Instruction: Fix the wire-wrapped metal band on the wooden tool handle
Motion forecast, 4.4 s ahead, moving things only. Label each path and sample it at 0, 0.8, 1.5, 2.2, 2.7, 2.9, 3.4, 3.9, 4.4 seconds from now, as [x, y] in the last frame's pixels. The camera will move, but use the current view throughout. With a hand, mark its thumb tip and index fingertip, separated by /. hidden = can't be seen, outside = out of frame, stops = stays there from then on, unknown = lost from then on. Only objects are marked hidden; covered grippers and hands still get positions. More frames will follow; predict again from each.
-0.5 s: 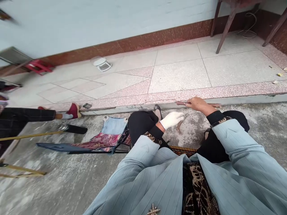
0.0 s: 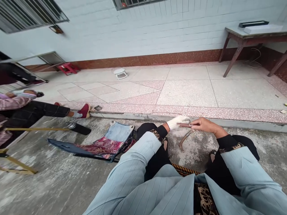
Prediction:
wooden tool handle with metal band: [197, 125] [202, 112] [212, 122] [206, 109] [208, 129] [202, 120] [211, 109] [202, 128] [206, 111]
left hand: [189, 123]/[189, 125] [193, 116]/[192, 119] [196, 123]/[195, 125] [198, 122]/[197, 125] [195, 126]/[193, 128] [195, 119]/[196, 122] [197, 125]/[195, 129] [191, 117]/[190, 120] [197, 126]/[197, 130]
right hand: [191, 129]/[191, 131] [197, 114]/[196, 115] [202, 124]/[205, 127] [202, 109]/[204, 113] [199, 135]/[201, 137] [197, 122]/[197, 125] [206, 108]/[209, 112] [195, 132]/[195, 135] [201, 107]/[206, 115]

